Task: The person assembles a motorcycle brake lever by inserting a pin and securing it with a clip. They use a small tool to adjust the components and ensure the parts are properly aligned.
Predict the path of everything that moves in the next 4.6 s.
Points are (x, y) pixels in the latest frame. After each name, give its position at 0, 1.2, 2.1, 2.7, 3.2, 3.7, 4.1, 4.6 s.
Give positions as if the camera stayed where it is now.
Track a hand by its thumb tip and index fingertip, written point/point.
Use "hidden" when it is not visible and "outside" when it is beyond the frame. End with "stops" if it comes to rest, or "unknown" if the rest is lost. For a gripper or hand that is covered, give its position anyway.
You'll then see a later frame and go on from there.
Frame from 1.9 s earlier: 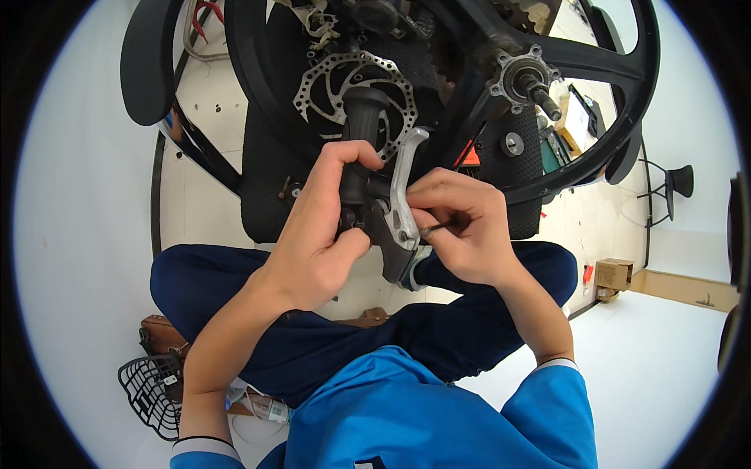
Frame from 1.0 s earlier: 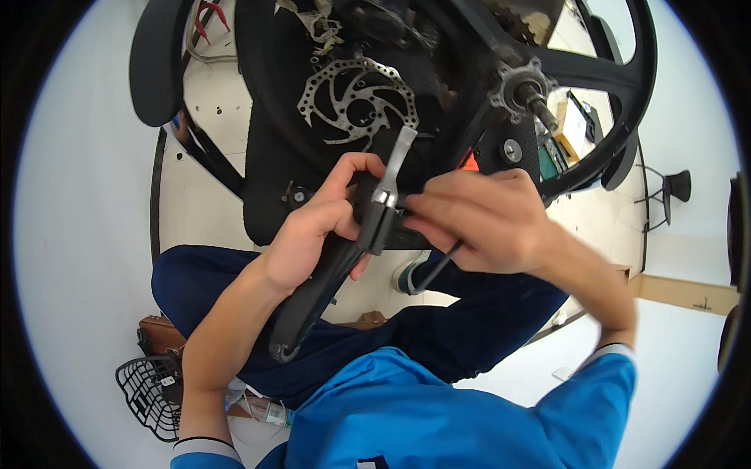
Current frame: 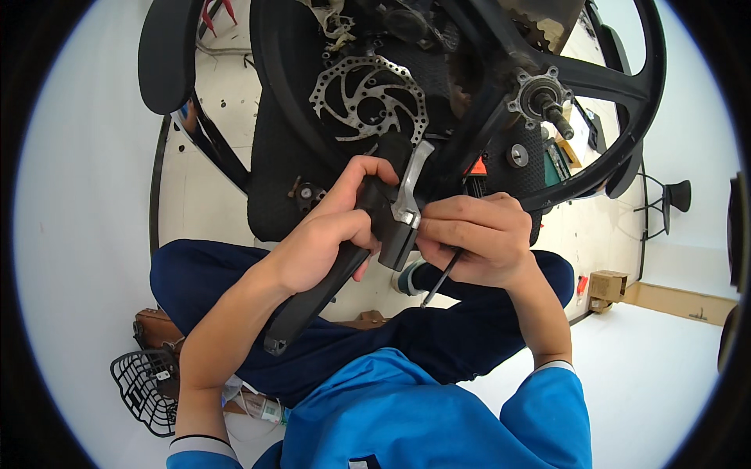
silver brake lever: (408, 188) (416, 197) (413, 194) (415, 204) (415, 199) (415, 201) (412, 195) (417, 209)
black rubber grip: (390, 158) (410, 167) (405, 161) (386, 144) stops
thin black hex key: (444, 277) (452, 289) (447, 297) (458, 253) (449, 264) (454, 254) (444, 263) (442, 256)
left hand: (368, 236)/(391, 181) (364, 250)/(402, 192) (367, 244)/(398, 187) (375, 238)/(388, 176) stops
right hand: (421, 231)/(419, 220) (426, 249)/(423, 235) (448, 259)/(435, 235) (422, 235)/(416, 220) (431, 237)/(424, 218) (422, 235)/(416, 217) (428, 234)/(421, 215) (421, 238)/(416, 221)

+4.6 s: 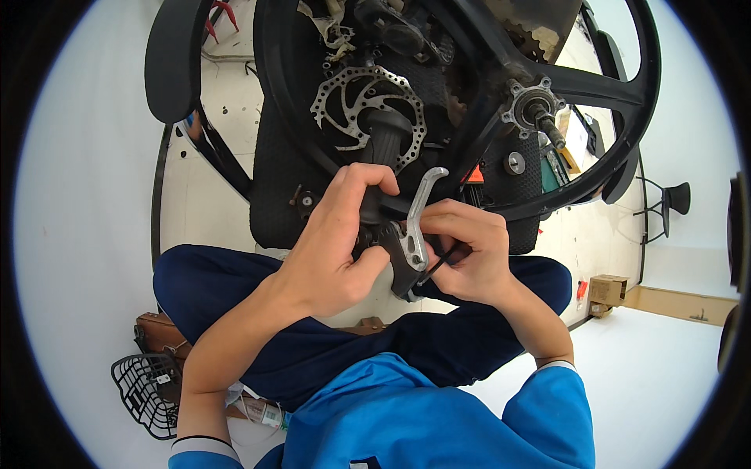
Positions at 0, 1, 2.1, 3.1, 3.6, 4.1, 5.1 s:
black handlebar section with lever bracket: (373, 230) (376, 232) (387, 247) (391, 244) (383, 236) (354, 214) (325, 204)
silver brake lever: (415, 217) (418, 217) (429, 234) (431, 224) (427, 210) (375, 232) (375, 232)
black rubber grip: (383, 152) (386, 156) (400, 169) (387, 156) (385, 155) (373, 145) (334, 153)
thin black hex key: (440, 263) (440, 257) (447, 246) (449, 247) (450, 248) (495, 169) hidden
left hand: (374, 245)/(386, 187) (376, 249)/(387, 193) (377, 261)/(397, 203) (374, 256)/(389, 196) (374, 248)/(388, 191) (357, 232)/(372, 166) (316, 200)/(339, 131)
right hand: (420, 245)/(414, 228) (427, 246)/(419, 229) (429, 248)/(417, 232) (424, 248)/(403, 227) (422, 236)/(438, 233) (504, 173)/(503, 164) (395, 294)/(394, 285)

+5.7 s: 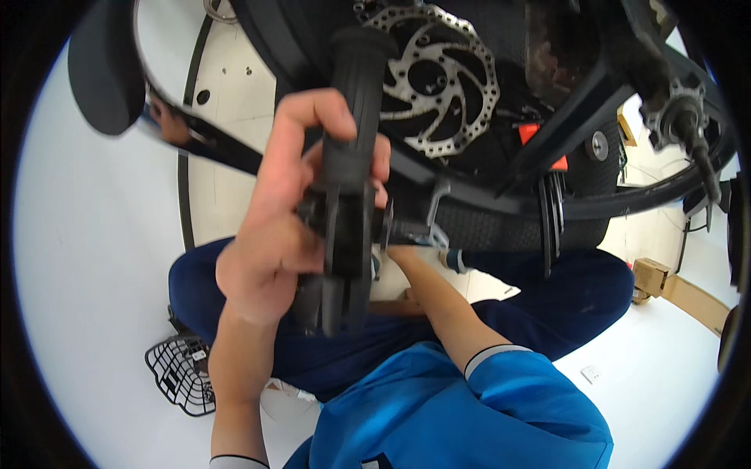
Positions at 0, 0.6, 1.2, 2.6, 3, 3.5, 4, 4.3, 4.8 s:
black handlebar section with lever bracket: (343, 229) (382, 210) (386, 200) (451, 204) (464, 248) (452, 241) (431, 220) (454, 262) (497, 306)
black rubber grip: (356, 106) (418, 78) (391, 77) (458, 87) (469, 112) (431, 101) (413, 94) (529, 225) (592, 299)
left hand: (306, 257)/(352, 113) (342, 229)/(404, 102) (370, 191)/(400, 93) (477, 231)/(418, 74) (471, 228)/(445, 114) (442, 201)/(441, 128) (439, 168)/(430, 141) (496, 258)/(470, 190) (506, 336)/(493, 300)
right hand: (386, 230)/(384, 222) (431, 307)/(432, 302) (589, 183)/(591, 162) (538, 191)/(492, 149) (517, 217)/(502, 179) (495, 212)/(501, 163) (464, 224)/(494, 172) (547, 180)/(536, 145) (683, 200)/(655, 257)

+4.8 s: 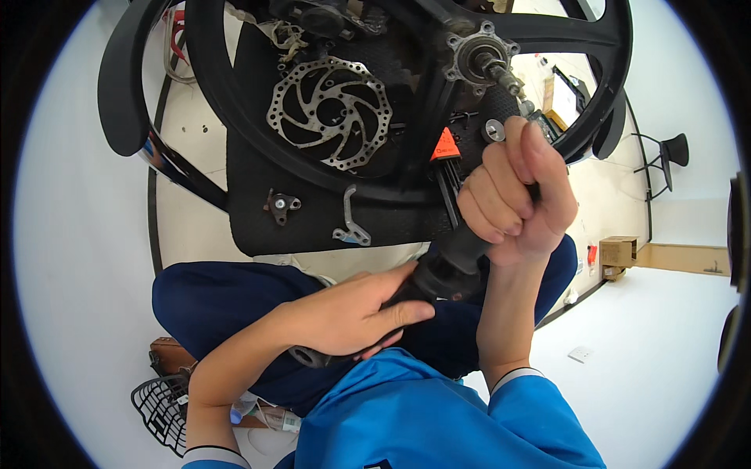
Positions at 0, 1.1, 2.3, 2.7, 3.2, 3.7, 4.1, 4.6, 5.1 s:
black handlebar section with lever bracket: (422, 285) (400, 267) (383, 257) (387, 265) (397, 266) (367, 233) (383, 231) (378, 230) (369, 230)
black rubber grip: (475, 234) (511, 190) hidden hidden hidden hidden hidden hidden hidden
left hand: (432, 305)/(423, 284) (393, 291)/(386, 277) (388, 276)/(391, 268) (389, 290)/(391, 273) (397, 291)/(392, 277) (359, 245)/(353, 218) (380, 260)/(363, 231) (368, 257)/(353, 230) (369, 261)/(354, 238)
right hand: (530, 122)/(531, 183) (553, 147)/(539, 129) (441, 121)/(456, 114) (471, 167)/(470, 151) (436, 228)/(437, 217) (433, 210)/(433, 217) (482, 144)/(489, 201) (526, 138)/(513, 160) (502, 134)/(506, 131)

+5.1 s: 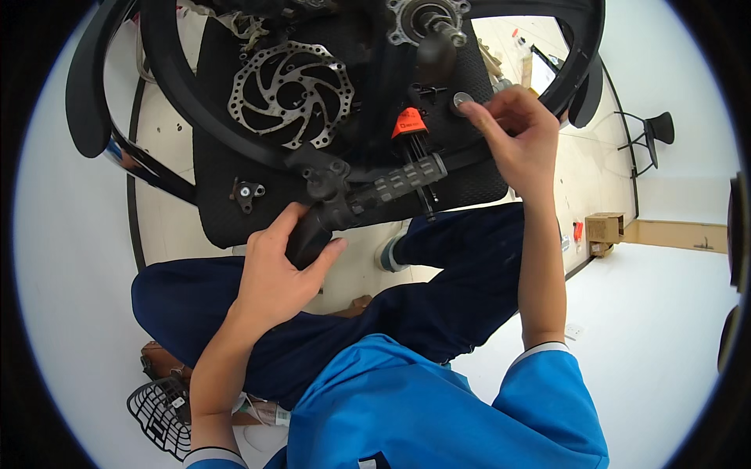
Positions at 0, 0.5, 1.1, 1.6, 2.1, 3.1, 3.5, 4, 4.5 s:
black handlebar section with lever bracket: (336, 212) (316, 205) (323, 203) (311, 203) (299, 201) (303, 215) (304, 219) (271, 194) (268, 191)
thin black hex key: hidden hidden hidden (465, 95) (463, 133) (339, 204) (403, 178) hidden hidden
left hand: (338, 244)/(322, 222) (332, 246)/(330, 246) (323, 259)/(338, 256) (307, 262)/(337, 253) (298, 203)/(328, 215) (318, 219)/(324, 214) (317, 232)/(326, 223) (282, 198)/(303, 202) (273, 194)/(299, 198)
right hand: (469, 106)/(474, 103) (437, 105)/(438, 92) (432, 101)/(439, 89) (480, 106)/(481, 100) (472, 186)/(468, 163) (334, 218)/(336, 210) (400, 193)/(403, 196) (430, 107)/(431, 101) (441, 91)/(437, 81)

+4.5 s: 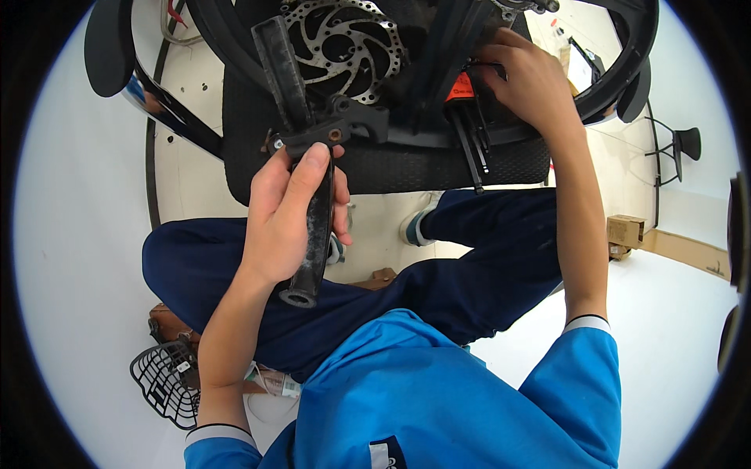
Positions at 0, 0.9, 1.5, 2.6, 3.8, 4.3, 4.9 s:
black handlebar section with lever bracket: (307, 143) (300, 141) (305, 143) (319, 155) (320, 156) (326, 173) (325, 171)
thicker black hex key: hidden (483, 70) (503, 55) (372, 164) (376, 165) (402, 181) (380, 172)
left hand: (314, 145)/(339, 155) (307, 142)/(334, 153) (307, 143)/(334, 153) (337, 157)/(344, 162) (326, 164)/(331, 150) (344, 174)/(338, 162) (331, 173)/(341, 161)
right hand: (490, 64)/(487, 54) (509, 77)/(494, 60) (519, 74)/(504, 69) (375, 185)/(368, 174) (373, 177)/(367, 190) (395, 175)/(379, 185) (370, 189)/(366, 176)

